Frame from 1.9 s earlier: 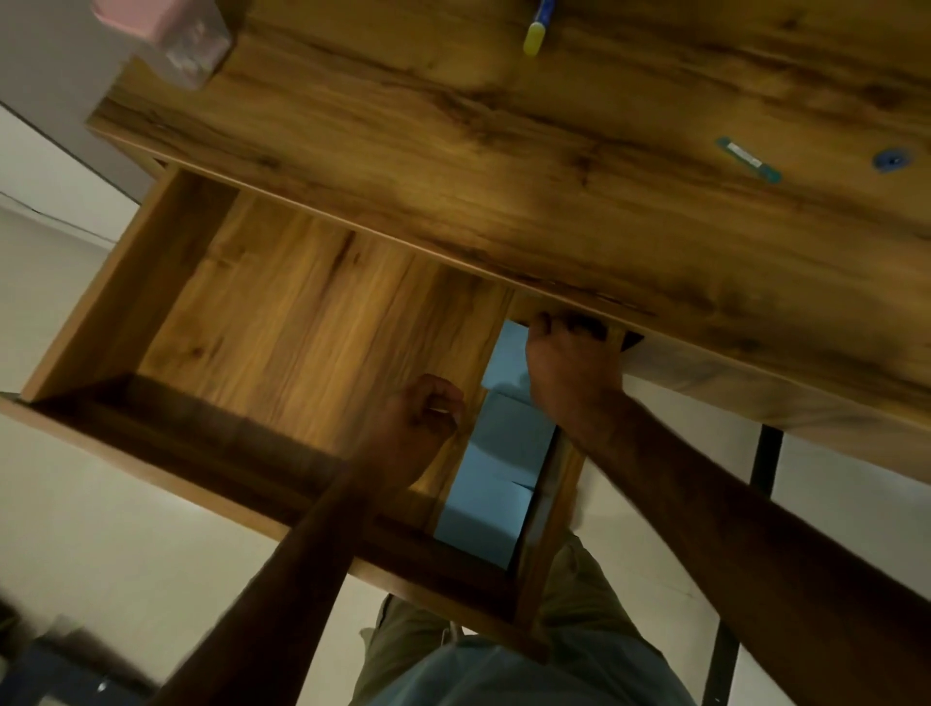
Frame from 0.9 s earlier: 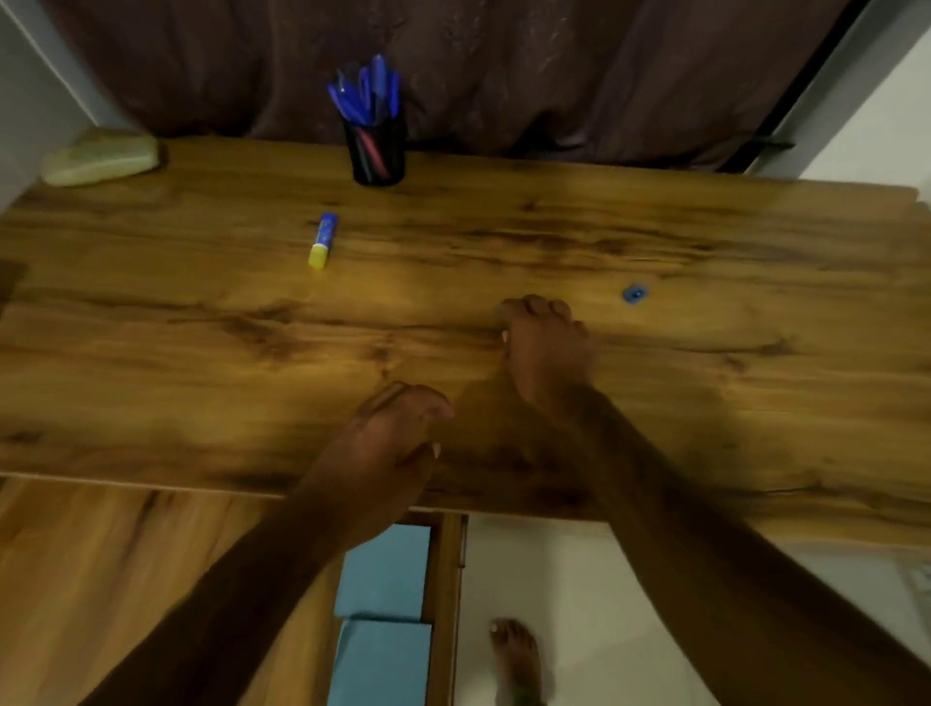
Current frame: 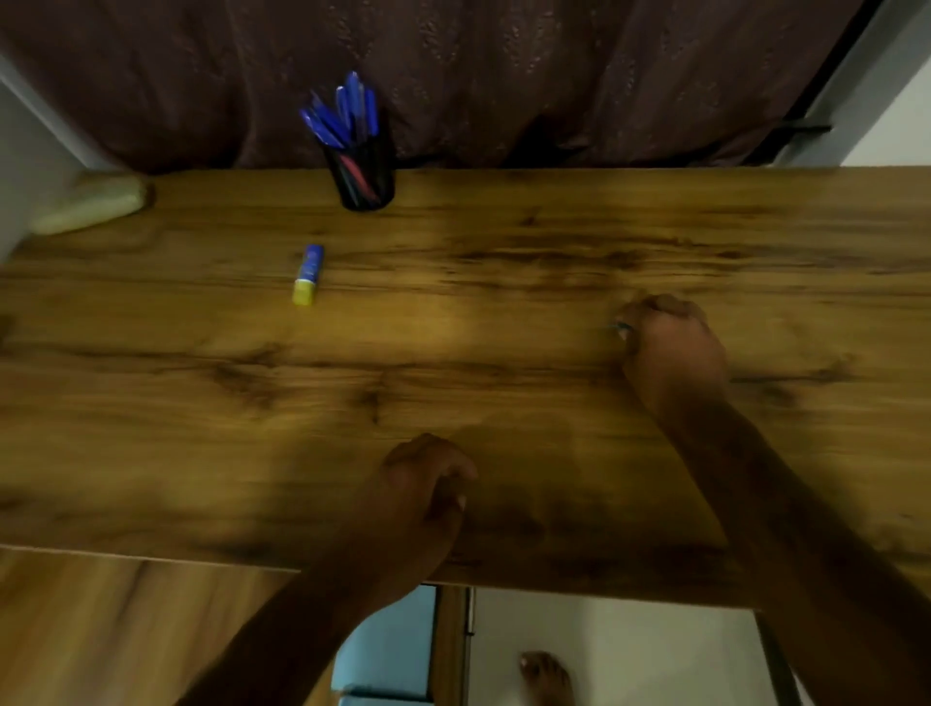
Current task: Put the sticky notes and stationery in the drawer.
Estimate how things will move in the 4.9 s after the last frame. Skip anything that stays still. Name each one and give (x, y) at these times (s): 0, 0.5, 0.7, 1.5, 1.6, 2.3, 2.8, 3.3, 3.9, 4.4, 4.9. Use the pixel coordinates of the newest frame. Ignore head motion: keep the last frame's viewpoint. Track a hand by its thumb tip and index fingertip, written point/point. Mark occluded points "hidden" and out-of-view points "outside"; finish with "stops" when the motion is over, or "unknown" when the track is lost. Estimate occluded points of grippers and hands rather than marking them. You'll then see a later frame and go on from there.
thin green pencil lead case: (623, 330) (515, 373) (513, 370) (513, 367) (513, 369) outside (59, 691) (10, 658) (59, 596) (68, 606) (68, 606)
blue and yellow glue stick: (308, 274) (312, 263) (313, 259) (279, 437) (273, 480) outside outside outside outside stops
left hand: (460, 492)/(478, 471) (330, 285)/(323, 233) (332, 276)/(319, 287) (279, 469)/(293, 456) (267, 519)/(284, 503) outside outside/(38, 675) outside outside outside outside
right hand: (633, 336)/(619, 322) (537, 401)/(524, 365) (535, 403)/(524, 362) (539, 418)/(520, 368) (543, 419)/(520, 373) outside (37, 705)/(45, 683) outside/(17, 645) (47, 605)/(63, 577) outside outside

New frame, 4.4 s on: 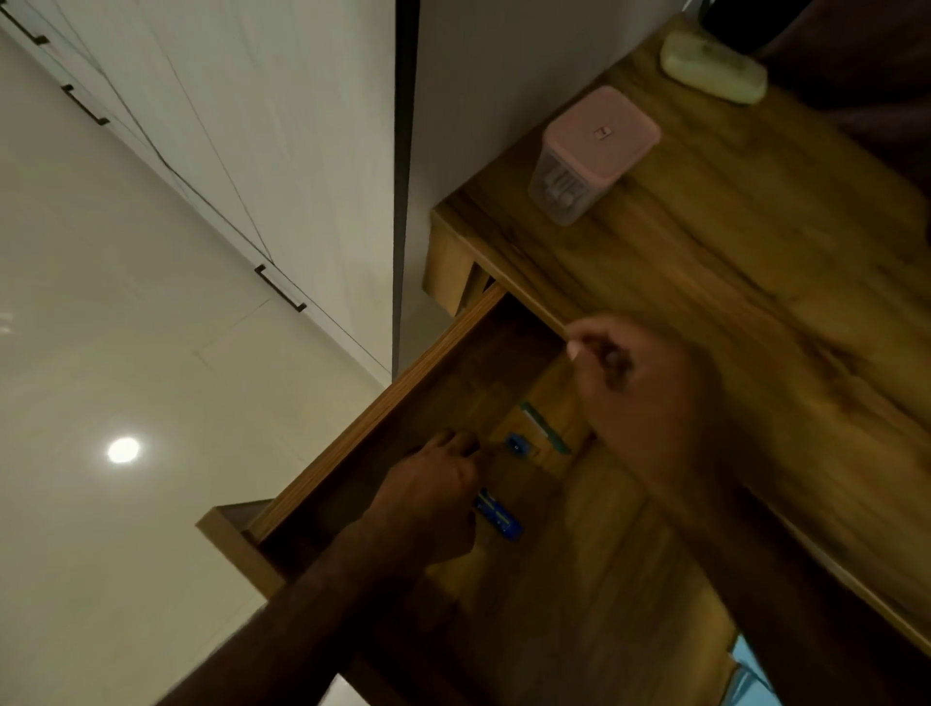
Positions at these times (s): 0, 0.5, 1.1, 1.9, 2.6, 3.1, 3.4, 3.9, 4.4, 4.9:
clear container with pink lid: (592, 151) (601, 152) (480, 431) (406, 504) hidden hidden hidden hidden (393, 514) (393, 514)
pale yellow plastic case: (713, 68) (713, 68) (713, 68) (713, 68) (713, 68) (731, 74) (711, 77) (680, 97) (601, 279) (477, 386)
left hand: (468, 506)/(497, 452) (575, 91)/(550, 81) (432, 425)/(453, 411) (396, 541)/(395, 499) (628, 201)/(624, 214) (717, 109)/(733, 55) (716, 72)/(705, 33) (680, 117)/(675, 114) (590, 332)/(601, 254) (433, 423)/(461, 387)
right hand: (577, 346)/(570, 326) (612, 151)/(612, 163) (507, 473)/(535, 429) (429, 539)/(443, 520) (673, 206)/(681, 174) (723, 96)/(747, 73) (714, 80)/(756, 64) (707, 113)/(702, 108) (609, 306)/(654, 279) (460, 406)/(496, 395)

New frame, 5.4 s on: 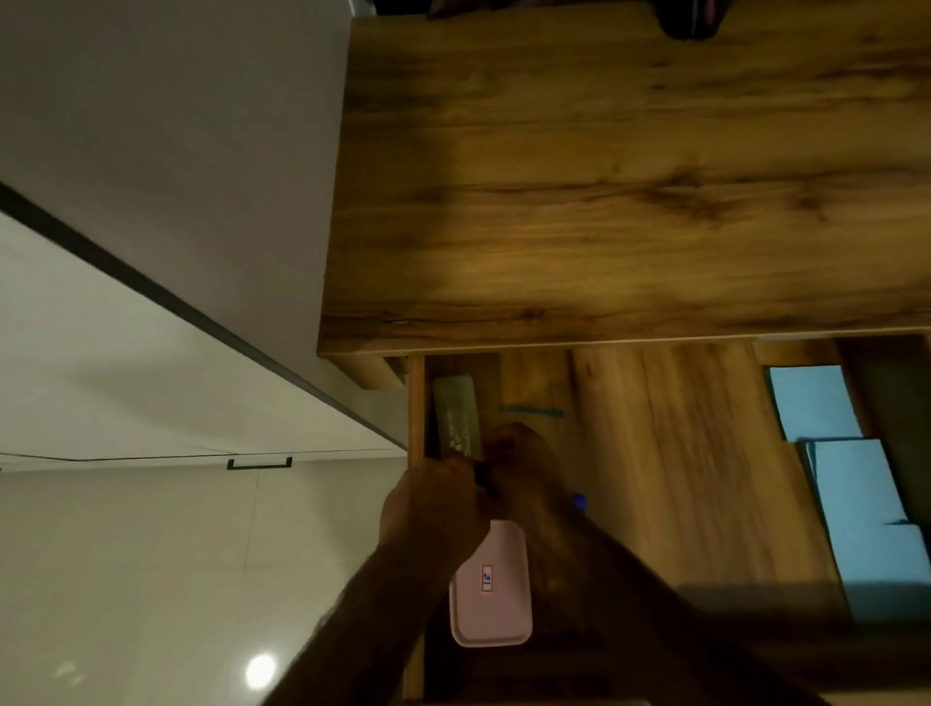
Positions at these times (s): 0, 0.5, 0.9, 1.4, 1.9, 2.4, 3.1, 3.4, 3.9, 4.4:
pale yellow plastic case: (458, 424) (459, 422) (456, 405) (455, 400) (454, 416) stops
left hand: (483, 494)/(470, 476) (478, 482)/(469, 464) (511, 453)/(506, 425) (514, 462)/(509, 420) (566, 552)/(578, 448) outside outside outside outside outside
right hand: (465, 472)/(484, 444) (497, 458)/(504, 453) (566, 419)/(562, 400) (566, 412)/(563, 383) (579, 565)/(622, 470) outside outside outside outside outside

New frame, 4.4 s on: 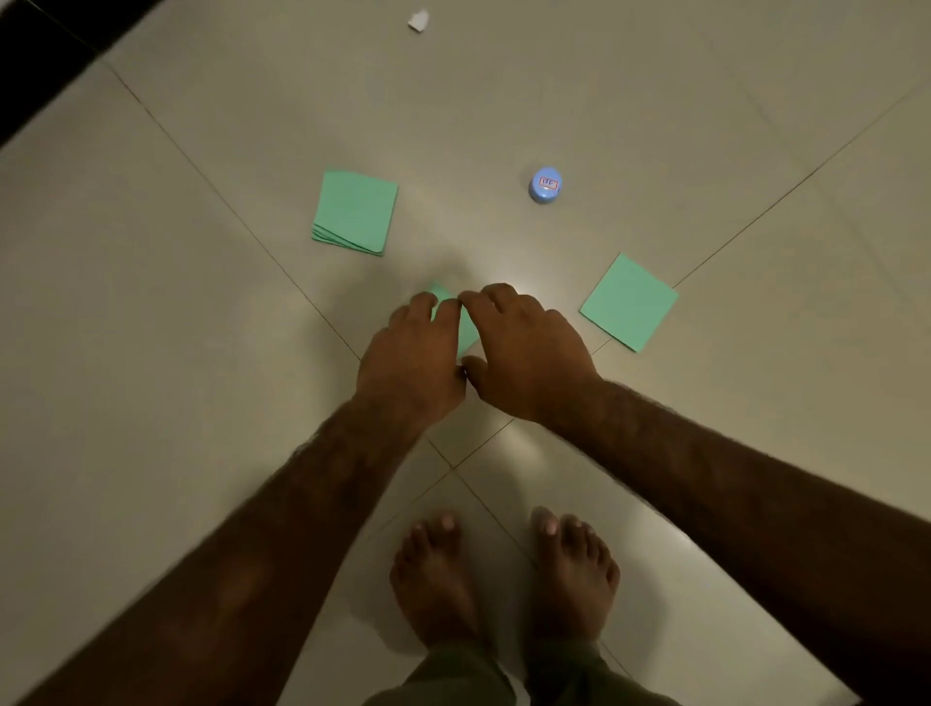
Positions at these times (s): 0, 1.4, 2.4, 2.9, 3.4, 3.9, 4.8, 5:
green sticky note pad: (454, 320) (475, 327) (339, 234) hidden hidden hidden hidden hidden
green sticky note pad: (628, 301) (617, 303) (635, 91) hidden hidden hidden hidden hidden
left hand: (468, 370)/(450, 304) (479, 329)/(480, 304) (309, 181)/(285, 109) unknown
right hand: (464, 365)/(465, 294) (614, 335)/(637, 254) (615, 105)/(630, 51) unknown

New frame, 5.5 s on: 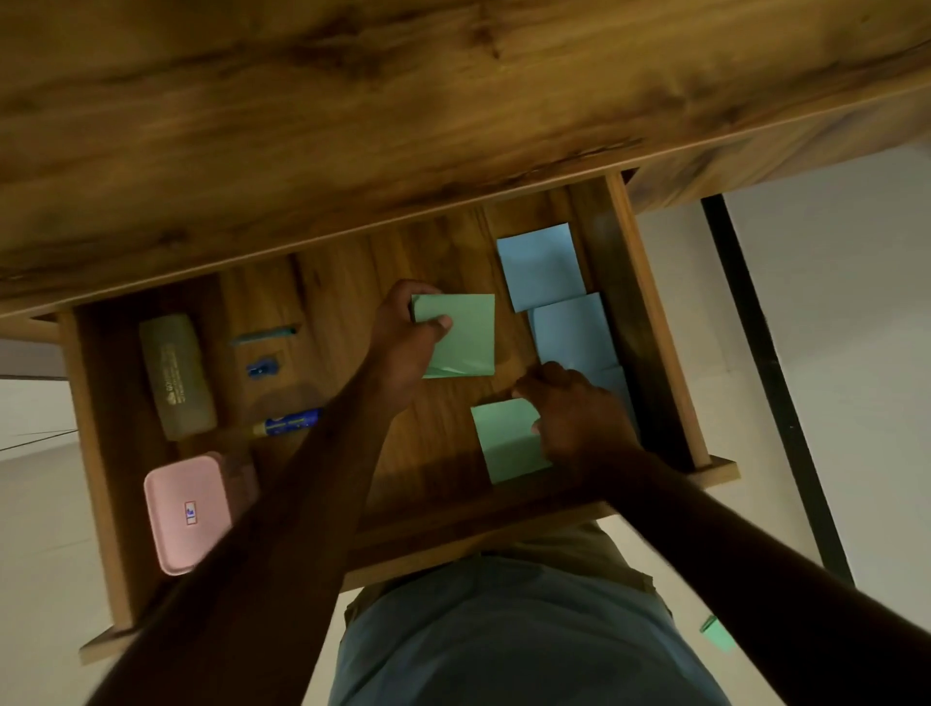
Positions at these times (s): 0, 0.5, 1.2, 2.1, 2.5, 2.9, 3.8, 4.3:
green sticky note pad: (454, 335) (498, 354) (503, 354) (491, 363) stops
green sticky note pad: (514, 438) (515, 432) (518, 436) (527, 451) stops
left hand: (449, 317)/(439, 295) (492, 343)/(480, 317) (482, 362)/(469, 312) (570, 446)/(603, 391) (771, 655)/(846, 631) outside outside (737, 673)/(753, 681)
right hand: (527, 428)/(515, 389) (535, 439)/(533, 394) (538, 455)/(526, 396) (605, 506)/(632, 421) (788, 698)/(874, 651) outside outside outside

